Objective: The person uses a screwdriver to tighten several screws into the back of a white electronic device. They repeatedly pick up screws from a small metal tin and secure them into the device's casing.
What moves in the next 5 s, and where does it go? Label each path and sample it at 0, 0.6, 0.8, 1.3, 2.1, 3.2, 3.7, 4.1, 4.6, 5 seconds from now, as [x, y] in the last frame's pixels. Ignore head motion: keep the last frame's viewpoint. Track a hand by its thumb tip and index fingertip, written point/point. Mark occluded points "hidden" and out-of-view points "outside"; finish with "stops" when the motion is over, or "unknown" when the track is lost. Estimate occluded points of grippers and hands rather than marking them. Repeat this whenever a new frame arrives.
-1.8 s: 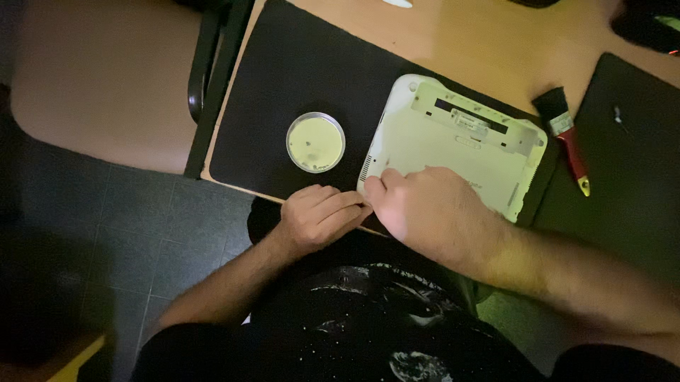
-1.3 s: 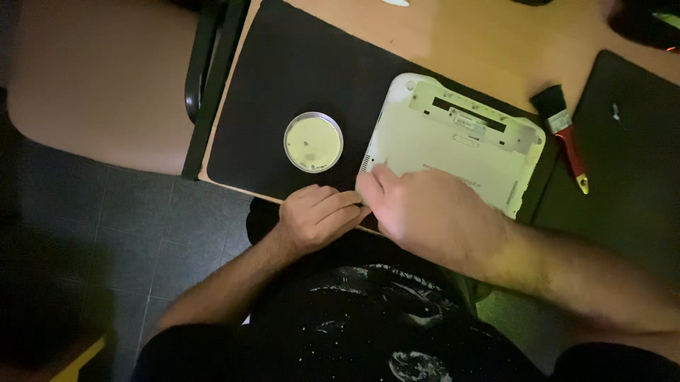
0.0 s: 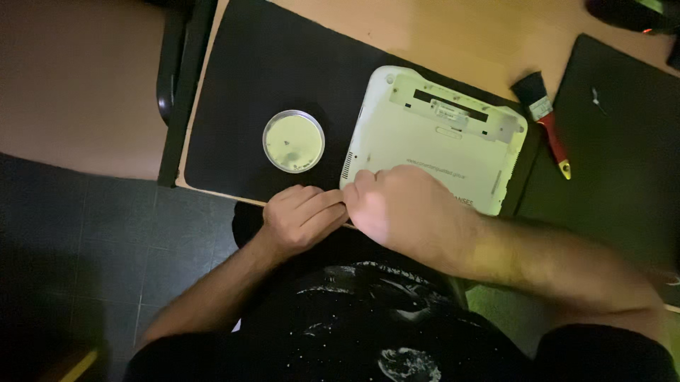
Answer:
orange-handled screwdriver: hidden hidden hidden hidden [368, 190] [320, 139] [331, 132] stops
left hand: [350, 208]/[345, 209] [349, 207]/[343, 209] [350, 206]/[344, 208] [350, 206]/[343, 207] [332, 205]/[317, 207] [270, 150]/[272, 130] [290, 150]/[280, 128] [290, 151]/[284, 134] [289, 146]/[282, 132] [290, 146]/[284, 137]
right hand: [367, 200]/[372, 203] [357, 193]/[361, 195] [364, 202]/[365, 207] [358, 196]/[362, 198] [356, 207]/[351, 193] [304, 145]/[299, 137] [310, 138]/[310, 129] stops

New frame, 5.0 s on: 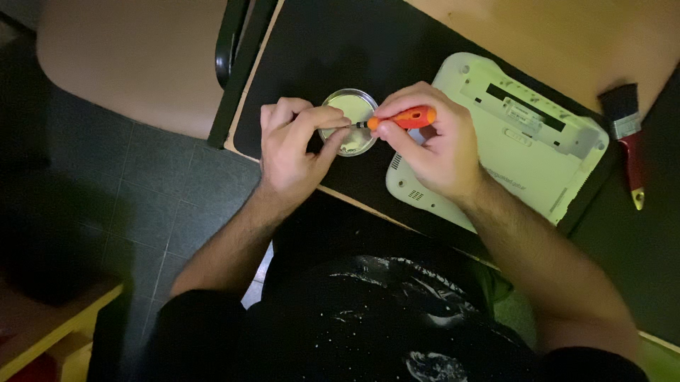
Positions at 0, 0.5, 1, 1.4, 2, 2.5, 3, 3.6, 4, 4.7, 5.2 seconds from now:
orange-handled screwdriver: [402, 120] [402, 118] [401, 118] [401, 120] [398, 126] [404, 121] [512, 164] [483, 228] [479, 230] [470, 226] [477, 222]
left hand: [346, 126]/[343, 117] [346, 125]/[342, 119] [344, 123]/[341, 122] [347, 124]/[342, 121] [346, 128]/[340, 125] [351, 133]/[342, 125] [383, 210]/[377, 209] [429, 201]/[422, 204] [426, 202]/[418, 203] stops
right hand: [375, 121]/[379, 112] [373, 124]/[377, 109] [369, 124]/[379, 111] [367, 127]/[379, 111] [363, 138]/[376, 122] [366, 132]/[380, 115] [477, 169]/[498, 139] [453, 221]/[464, 206] [449, 222]/[465, 207] [443, 220]/[452, 204] [448, 215]/[460, 201]

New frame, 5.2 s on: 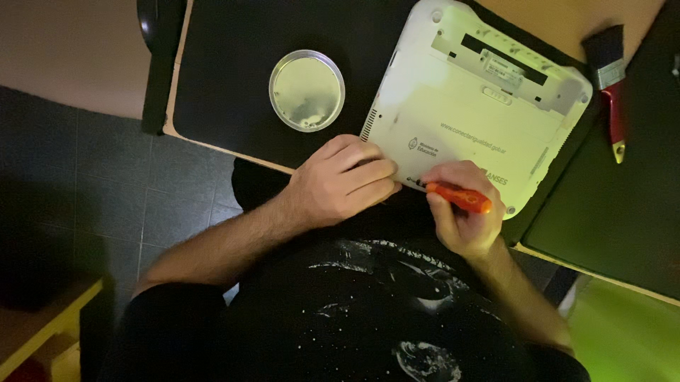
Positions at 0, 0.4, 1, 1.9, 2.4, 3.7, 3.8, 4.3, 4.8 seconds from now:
right hand: [425, 190]/[437, 174] [424, 191]/[437, 174] [418, 190]/[431, 175] [419, 189]/[431, 177] [414, 190]/[427, 177] [416, 189]/[430, 180] [414, 189]/[427, 180] [419, 189]/[430, 181] [414, 191]/[422, 184]

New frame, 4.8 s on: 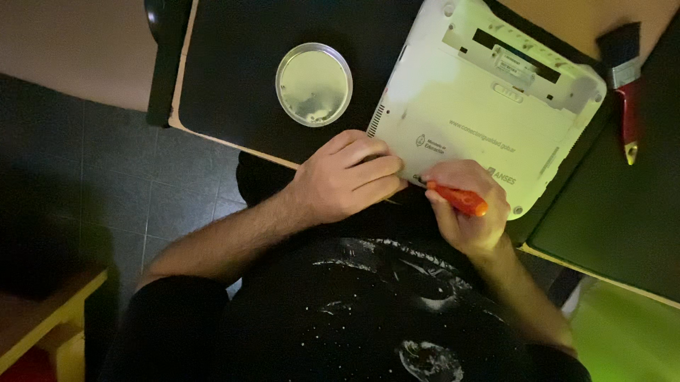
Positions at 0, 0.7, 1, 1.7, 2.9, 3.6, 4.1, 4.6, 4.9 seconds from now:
orange-handled screwdriver: [456, 196] [457, 197] [456, 196] [456, 191] [459, 186] [440, 189] [435, 191] [432, 186] [439, 189]
right hand: [421, 188]/[429, 182] [420, 190]/[436, 180] [421, 190]/[430, 185] [422, 184]/[434, 176] [422, 179]/[454, 170] [428, 195]/[478, 210] [427, 210]/[483, 225] [435, 205]/[471, 209] [429, 206]/[485, 216]

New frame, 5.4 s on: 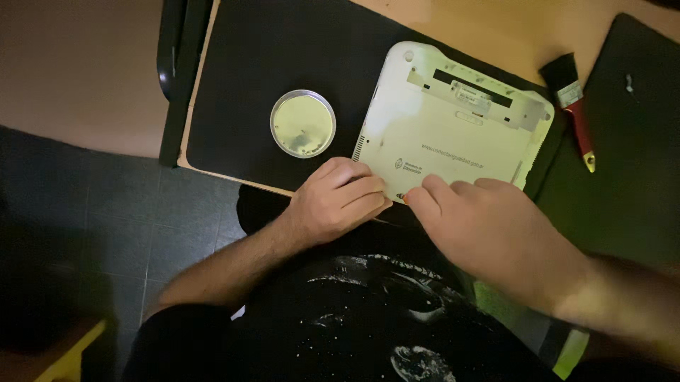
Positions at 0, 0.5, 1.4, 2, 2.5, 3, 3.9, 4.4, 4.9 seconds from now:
orange-handled screwdriver: [406, 198] [406, 199] hidden hidden hidden hidden hidden hidden [406, 184]
left hand: [392, 196]/[378, 196] [390, 196]/[377, 196] [384, 199]/[378, 198] [387, 195]/[379, 197] [389, 196]/[376, 198] [383, 199]/[379, 196] [388, 196]/[373, 197] [387, 195]/[371, 197] [330, 165]/[306, 147]
right hand: [451, 204]/[437, 218] [410, 213]/[435, 218] [424, 212]/[423, 217] [437, 211]/[429, 222] [434, 206]/[427, 218] [424, 215]/[416, 217] [440, 210]/[430, 219] [438, 207]/[425, 217] [387, 200]/[383, 183]

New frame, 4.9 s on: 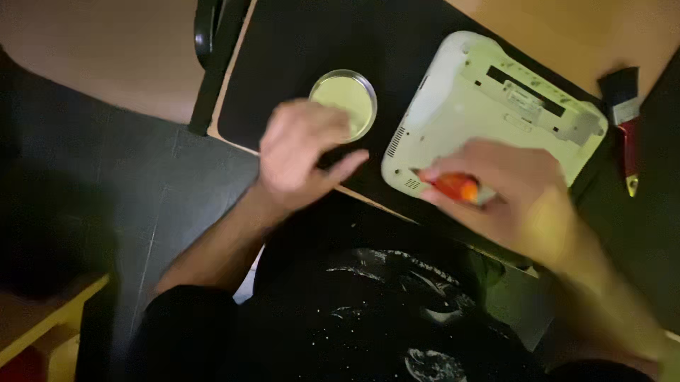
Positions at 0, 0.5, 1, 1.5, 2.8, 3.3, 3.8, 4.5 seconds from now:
orange-handled screwdriver: [450, 185] [389, 117] [385, 119] [462, 129] [536, 225] [535, 226] [525, 229] [526, 227]
left hand: [370, 154]/[350, 133] [361, 144]/[338, 90] [363, 140]/[341, 93] [362, 143]/[342, 98] [482, 194]/[481, 197] [479, 193]/[479, 197] [472, 192]/[468, 194] [472, 194]/[470, 194]
right hand: [426, 198]/[426, 180] [372, 123]/[375, 108] [368, 124]/[369, 113] [447, 132]/[447, 119] [528, 218]/[528, 216] [526, 219]/[530, 215] [505, 221]/[523, 217] [498, 218]/[523, 214]

